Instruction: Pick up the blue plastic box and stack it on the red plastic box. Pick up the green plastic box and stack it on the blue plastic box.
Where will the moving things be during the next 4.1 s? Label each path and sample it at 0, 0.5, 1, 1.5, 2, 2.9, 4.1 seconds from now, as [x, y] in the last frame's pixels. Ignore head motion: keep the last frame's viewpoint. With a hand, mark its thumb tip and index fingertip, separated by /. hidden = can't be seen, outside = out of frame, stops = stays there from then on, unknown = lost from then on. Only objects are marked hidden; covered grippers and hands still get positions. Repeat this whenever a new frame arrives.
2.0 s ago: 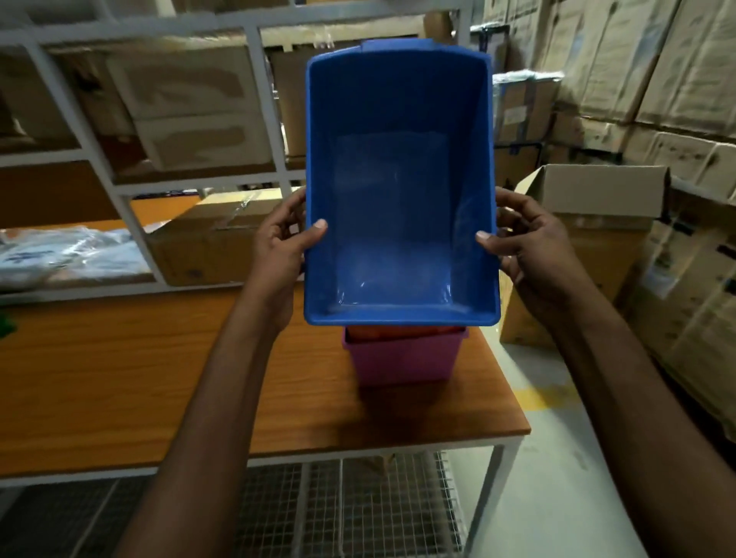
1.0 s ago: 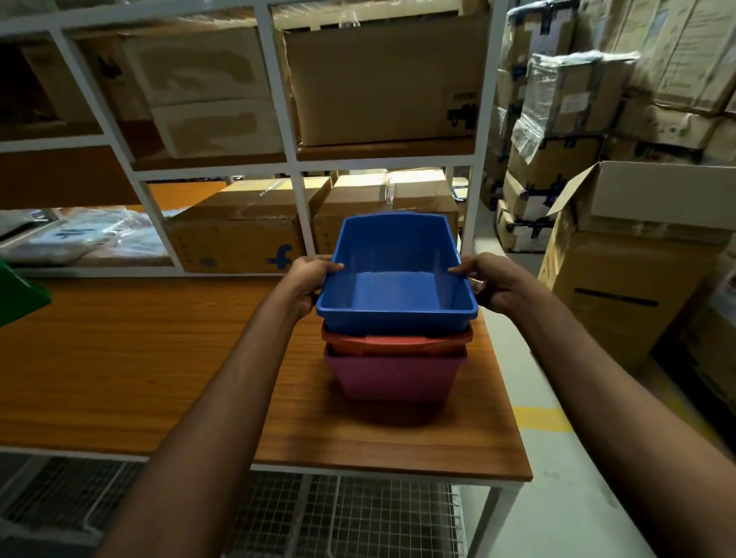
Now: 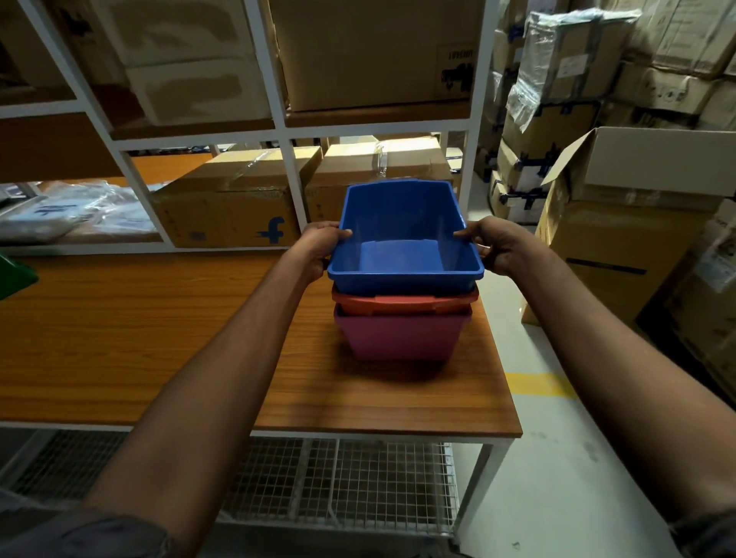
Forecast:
left hand: [349, 233]/[351, 229] [361, 225]/[363, 223] [339, 316]/[341, 314] [298, 512]/[295, 496] outside outside outside
right hand: [456, 238]/[455, 231] [468, 229]/[467, 226] [486, 316]/[481, 316] [365, 490]/[363, 484] outside outside outside

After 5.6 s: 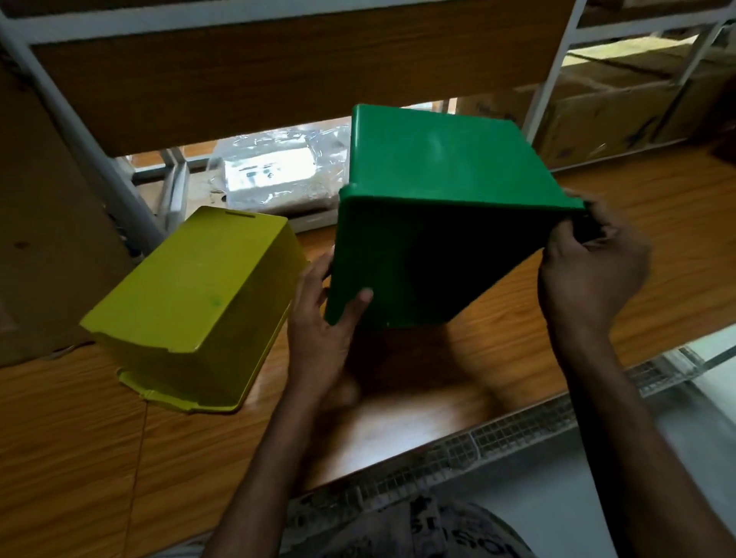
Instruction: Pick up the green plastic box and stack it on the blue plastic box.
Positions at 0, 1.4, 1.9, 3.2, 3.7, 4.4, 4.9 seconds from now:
green plastic box: [443, 213] [435, 275] [488, 301] outside outside outside outside
left hand: [348, 282]/[330, 254] [368, 320]/[378, 302] [425, 297]/[420, 288] outside outside outside outside
right hand: [567, 216]/[555, 191] [529, 281]/[515, 239] [620, 324]/[583, 299] outside outside outside outside

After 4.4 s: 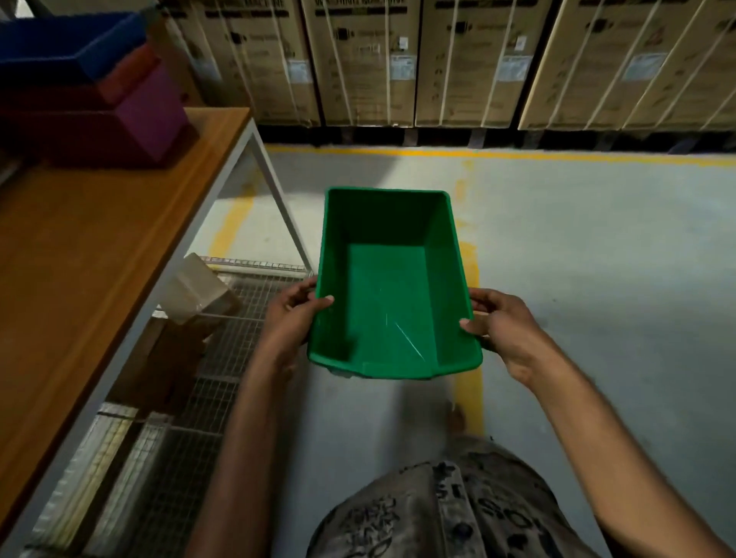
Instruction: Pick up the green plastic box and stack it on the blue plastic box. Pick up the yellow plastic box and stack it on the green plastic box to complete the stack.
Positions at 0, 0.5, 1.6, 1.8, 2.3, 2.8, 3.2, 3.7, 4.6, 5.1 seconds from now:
green plastic box: [392, 285] [372, 190] outside outside outside [34, 85] [36, 83] [44, 74] [44, 74] hidden
left hand: [330, 296]/[328, 274] [335, 151]/[330, 146] outside outside outside outside [8, 14]/[0, 24] [39, 7]/[24, 10] [321, 174]/[312, 178] [369, 287]/[369, 284]
right hand: [465, 320]/[454, 292] [444, 166]/[427, 152] outside outside outside outside outside outside [313, 163]/[312, 169] [357, 261]/[366, 270]

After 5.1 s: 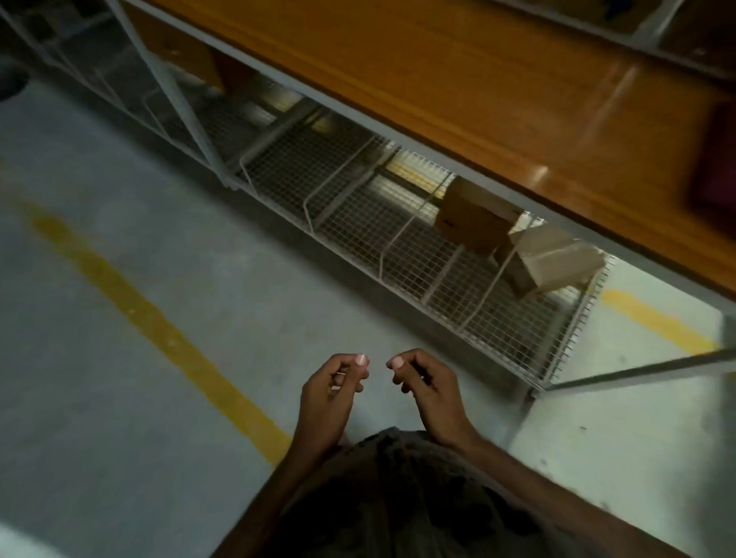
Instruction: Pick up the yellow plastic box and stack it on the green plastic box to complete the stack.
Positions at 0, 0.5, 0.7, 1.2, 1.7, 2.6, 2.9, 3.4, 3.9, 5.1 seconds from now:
left hand: [360, 358]/[370, 365] [227, 232]/[240, 238] [192, 171]/[204, 179] [89, 73]/[106, 83] outside outside outside outside outside outside
right hand: [396, 358]/[389, 371] [262, 210]/[260, 227] [222, 143]/[220, 161] [122, 59]/[123, 77] outside outside outside outside outside outside

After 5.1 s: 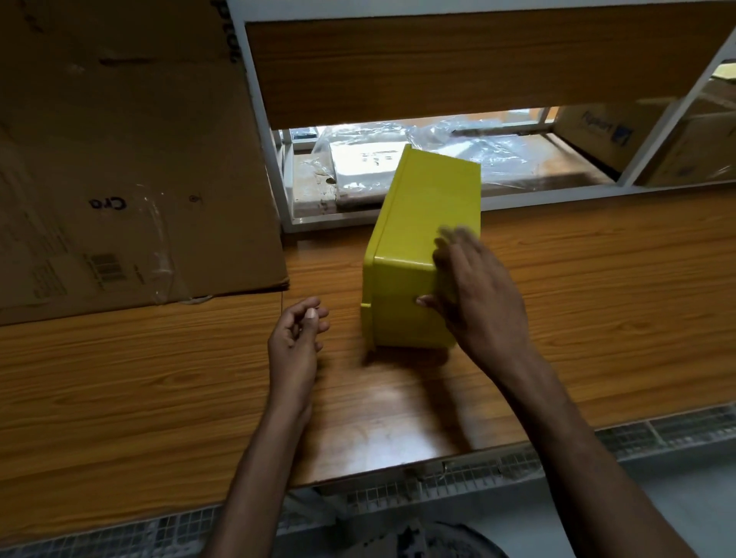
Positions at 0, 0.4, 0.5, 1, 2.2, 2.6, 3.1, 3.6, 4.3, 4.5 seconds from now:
yellow plastic box: [420, 244] [425, 238] [426, 237] [461, 254] [442, 288] [448, 274] [461, 315] [589, 533] outside outside
left hand: [311, 310]/[318, 299] [314, 316]/[318, 304] [314, 316]/[318, 305] [362, 300]/[366, 300] [389, 291]/[389, 259] [394, 315]/[385, 269] [409, 380]/[401, 327] [539, 551]/[546, 517] outside outside
right hand: [423, 300]/[437, 258] [422, 298]/[398, 232] [421, 296]/[392, 233] [490, 316]/[506, 266] [531, 319]/[523, 278] [548, 330]/[555, 281] [582, 399]/[581, 340] outside outside outside

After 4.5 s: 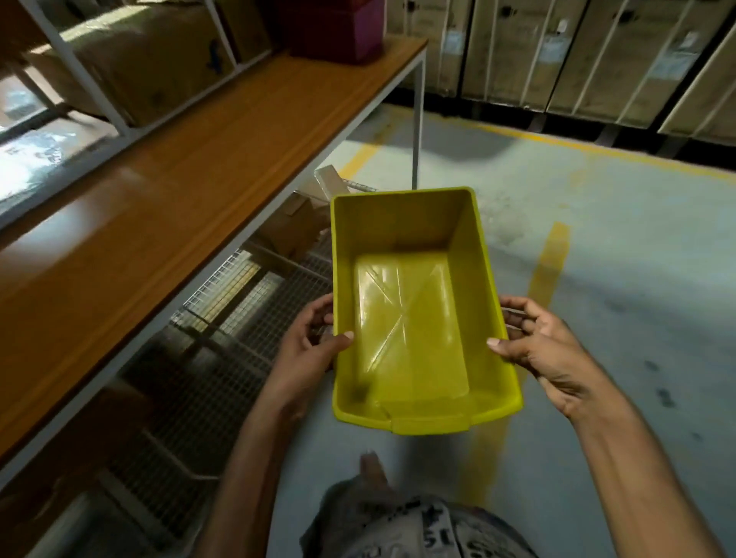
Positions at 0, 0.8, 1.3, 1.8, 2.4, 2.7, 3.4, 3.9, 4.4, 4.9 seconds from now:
yellow plastic box: [416, 313] [481, 125] [501, 2] outside outside outside outside outside outside outside
left hand: [351, 333]/[339, 293] [437, 106]/[436, 102] outside outside outside outside outside outside outside outside
right hand: [488, 349]/[489, 306] [531, 135]/[530, 120] outside outside outside outside outside outside outside outside

